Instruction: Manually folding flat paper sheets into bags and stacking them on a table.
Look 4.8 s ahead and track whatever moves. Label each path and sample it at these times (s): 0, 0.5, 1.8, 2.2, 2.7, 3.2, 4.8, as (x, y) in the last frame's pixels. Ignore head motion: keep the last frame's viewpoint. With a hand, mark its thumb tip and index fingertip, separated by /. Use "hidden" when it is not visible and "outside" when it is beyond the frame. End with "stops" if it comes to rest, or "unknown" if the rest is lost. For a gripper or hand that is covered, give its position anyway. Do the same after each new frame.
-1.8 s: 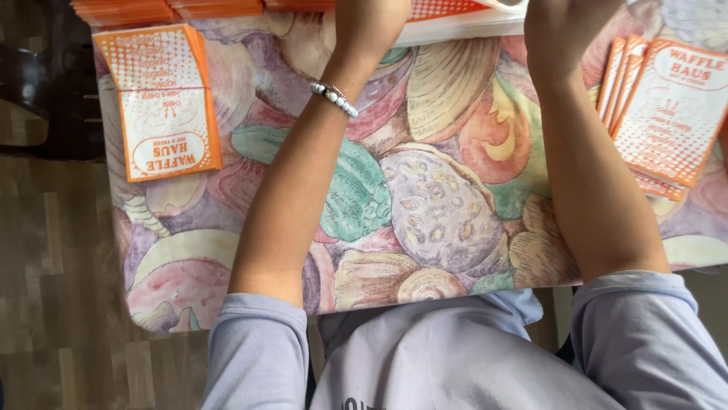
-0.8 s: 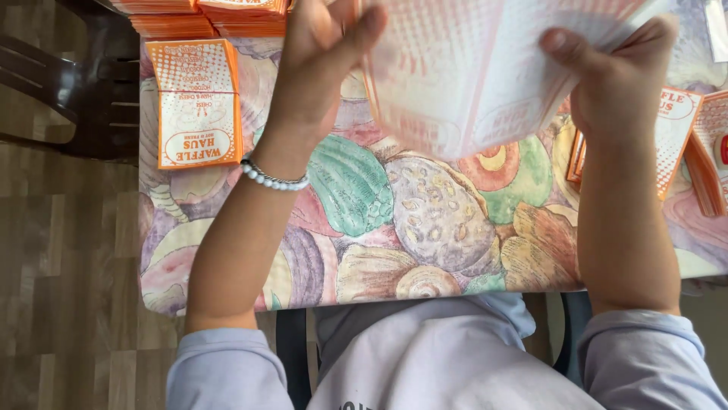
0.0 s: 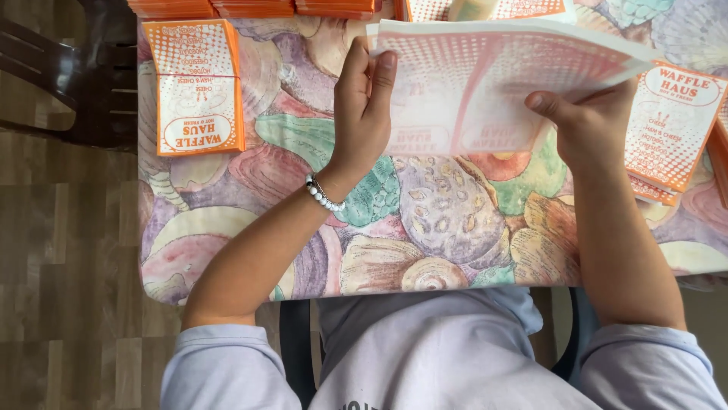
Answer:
white and orange printed paper sheets: (483, 85) (491, 72) (484, 68) (482, 63) (481, 62) (462, 63) (456, 58)
left hand: (390, 57)/(380, 83) (427, 85)/(414, 58) (413, 72)/(406, 57) (413, 74)/(408, 50) (414, 79)/(412, 57) (408, 69)/(408, 47) (382, 59)/(371, 32)
right hand: (527, 92)/(557, 61) (527, 90)/(546, 65) (512, 87)/(539, 73) (506, 89)/(528, 83) (534, 69)/outside (517, 69)/(543, 9) unknown

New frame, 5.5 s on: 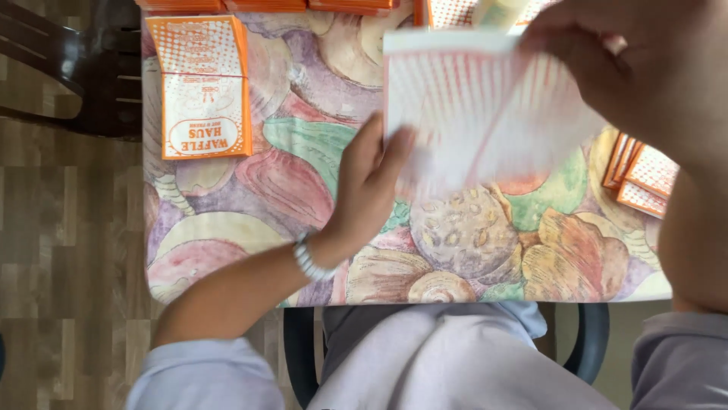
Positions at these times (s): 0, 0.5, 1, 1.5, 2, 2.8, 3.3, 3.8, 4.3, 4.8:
white and orange printed paper sheets: (495, 112) (457, 210) stops
left hand: (405, 131)/(387, 159) (399, 143)/(402, 137) (397, 139)/(397, 140) (394, 140)/(398, 135) (393, 139)/(397, 137) (413, 148)/(390, 156) (407, 142)/(394, 155) (412, 147)/(393, 147) (412, 163)/(435, 139) (407, 175)/(431, 143)
right hand: (530, 21)/(529, 42) (455, 145)/(448, 140) (469, 145)/(467, 144) (474, 139)/(466, 140) (480, 143)/(458, 136) (469, 167)/(448, 146) (474, 163)/(434, 145) (470, 165)/(428, 141) (471, 162)/(443, 155) (543, 152)/(513, 148)

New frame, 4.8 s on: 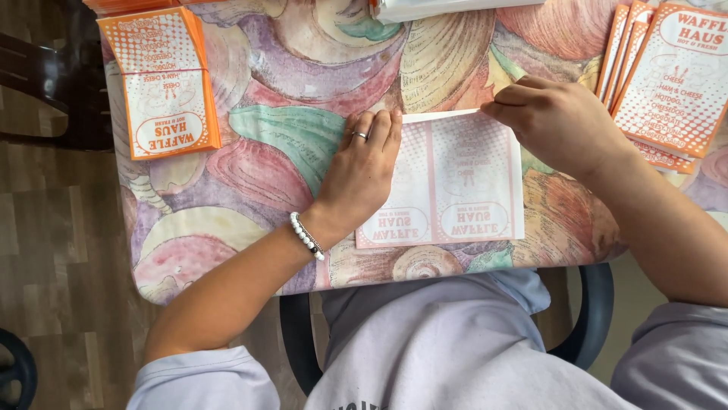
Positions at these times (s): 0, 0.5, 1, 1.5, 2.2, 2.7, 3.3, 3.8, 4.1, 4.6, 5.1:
white and orange printed paper sheets: (437, 179) (435, 181) (437, 180) (436, 180) (436, 178) (436, 180) (438, 179) (437, 178) (437, 178) (524, 123) (498, 89)
left hand: (379, 150)/(399, 113) (381, 149)/(407, 114) (385, 153)/(411, 113) (396, 150)/(427, 116) (416, 140)/(446, 110) (420, 139)/(456, 111) (403, 145)/(428, 111) (381, 142)/(400, 119) (436, 154)/(410, 117) (473, 120)/(443, 115) (420, 122)/(410, 122)
right hand: (517, 110)/(486, 110) (497, 135)/(463, 115) (484, 131)/(464, 111) (489, 129)/(468, 111) (496, 123)/(496, 119) (504, 121)/(499, 117) (486, 133)/(473, 114) (436, 138)/(428, 130) (506, 122)/(496, 122) (644, 136)/(627, 48) (574, 75)/outside

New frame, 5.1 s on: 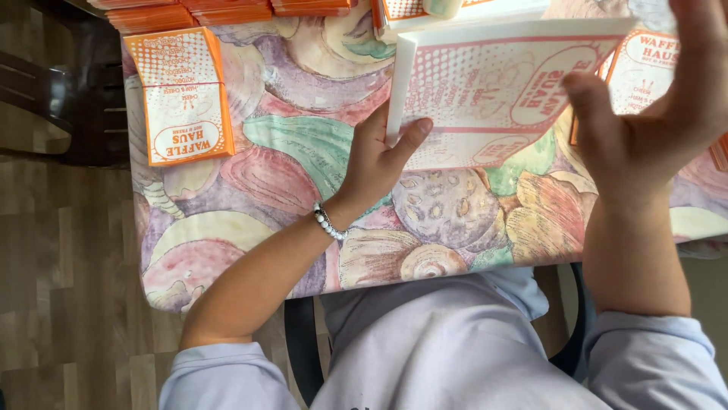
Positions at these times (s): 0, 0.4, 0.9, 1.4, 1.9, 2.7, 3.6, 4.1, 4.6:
white and orange printed paper sheets: (495, 97) (469, 127) (436, 196) (437, 188) (438, 188) (437, 191) stops
left hand: (427, 126)/(416, 129) (429, 148)/(429, 137) (369, 148)/(370, 124) (377, 160)/(373, 130) (377, 160)/(374, 126) (376, 161)/(374, 129) (376, 162)/(373, 126) (372, 150)/(397, 121) (376, 147)/(397, 121)
right hand: (563, 76)/outside (421, 33)/(425, 49) (382, 109)/(381, 112) (378, 117)/(382, 118) (379, 126)/(380, 125) (393, 129)/(409, 138) (395, 130)/(407, 136) (479, 109)/(459, 116) (482, 127)/(463, 121)

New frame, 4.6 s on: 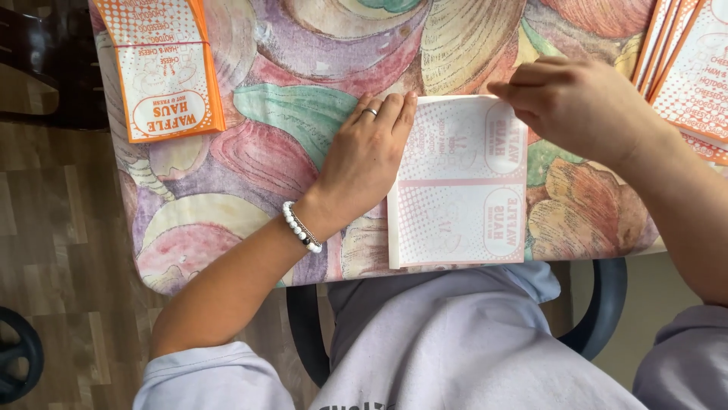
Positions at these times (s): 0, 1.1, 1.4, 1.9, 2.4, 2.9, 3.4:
left hand: (388, 126)/(414, 95) (394, 136)/(412, 95) (396, 137)/(418, 96) (398, 139)/(426, 97) (390, 130)/(419, 88) (371, 120)/(416, 77) (413, 145)/(416, 104)
right hand: (515, 103)/(493, 95) (507, 115)/(465, 98) (507, 113)/(456, 95) (504, 113)/(502, 108) (482, 114)/(458, 95) (512, 107)/(497, 109) (518, 112)/(513, 108)

